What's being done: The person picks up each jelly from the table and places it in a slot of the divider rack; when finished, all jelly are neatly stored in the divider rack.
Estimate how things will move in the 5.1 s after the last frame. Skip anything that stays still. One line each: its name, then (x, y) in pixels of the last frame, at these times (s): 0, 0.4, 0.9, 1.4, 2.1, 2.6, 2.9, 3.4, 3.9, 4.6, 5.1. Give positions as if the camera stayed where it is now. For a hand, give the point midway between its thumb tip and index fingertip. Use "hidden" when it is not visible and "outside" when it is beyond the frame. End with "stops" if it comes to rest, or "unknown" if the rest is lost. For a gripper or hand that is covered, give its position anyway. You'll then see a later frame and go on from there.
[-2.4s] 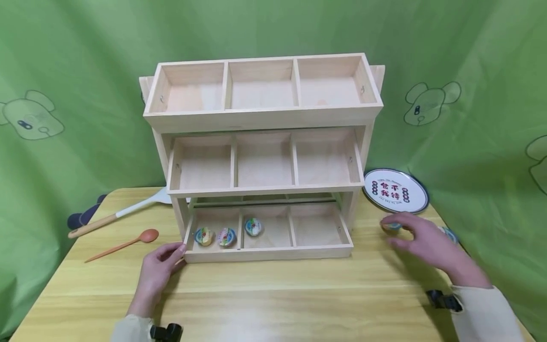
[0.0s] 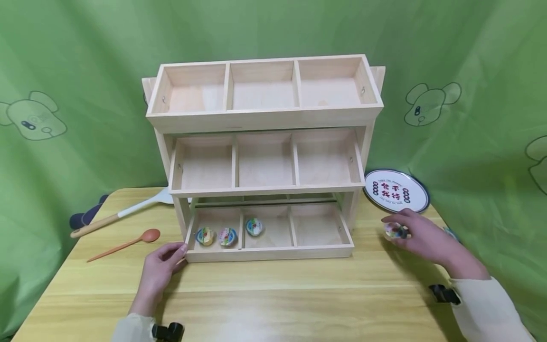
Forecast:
small jelly cup with colorful lid: (396, 231) (394, 237) (378, 238) (354, 237) (316, 234) (299, 232) (291, 231) (281, 233) (276, 234) stops
right hand: (398, 230) (396, 235) (381, 238) (360, 236) (323, 235) (304, 233) (297, 232) (289, 232) (286, 234) (285, 236) (290, 230)

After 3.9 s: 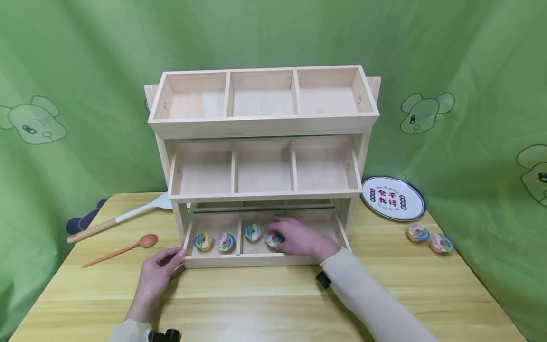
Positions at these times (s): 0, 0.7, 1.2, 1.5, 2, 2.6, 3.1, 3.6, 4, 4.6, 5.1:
right hand: (284, 239) (283, 241) (289, 235) (299, 236) (327, 239) (370, 244) (397, 241) (415, 237) (422, 234) (417, 230) (419, 230)

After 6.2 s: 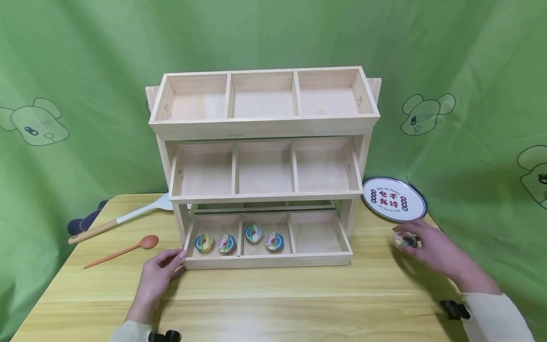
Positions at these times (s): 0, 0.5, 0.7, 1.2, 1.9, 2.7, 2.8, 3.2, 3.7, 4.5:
small jelly cup with colorful lid: (407, 241) (397, 246) (394, 247) (382, 248) (360, 243) (329, 232) (326, 231) (317, 230) (306, 229) (303, 230)
right hand: (406, 237) (396, 241) (394, 243) (383, 244) (364, 242) (333, 232) (330, 232) (321, 231) (312, 230) (310, 230)

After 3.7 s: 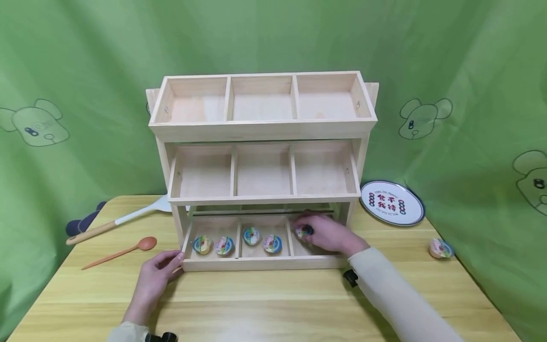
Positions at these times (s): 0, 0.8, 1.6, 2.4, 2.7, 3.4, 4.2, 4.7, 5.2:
right hand: (310, 232) (309, 232) (330, 238) (369, 245) (386, 246) (416, 245) (439, 244) (440, 243) (433, 249)

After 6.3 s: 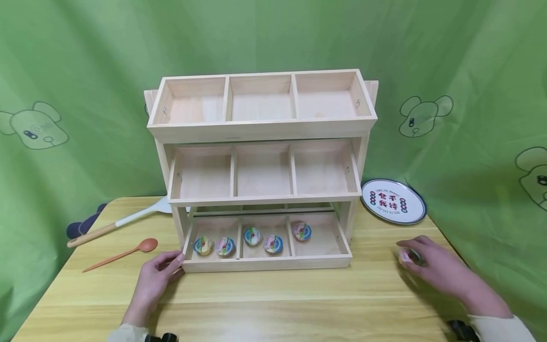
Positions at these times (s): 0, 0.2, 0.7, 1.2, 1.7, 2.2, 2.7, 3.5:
small jelly cup with colorful lid: (410, 257) (405, 257) (395, 257) (380, 254) (360, 249) (332, 244) (327, 241) (326, 242)
right hand: (409, 252) (404, 251) (392, 250) (379, 249) (361, 245) (336, 244) (334, 242) (331, 241)

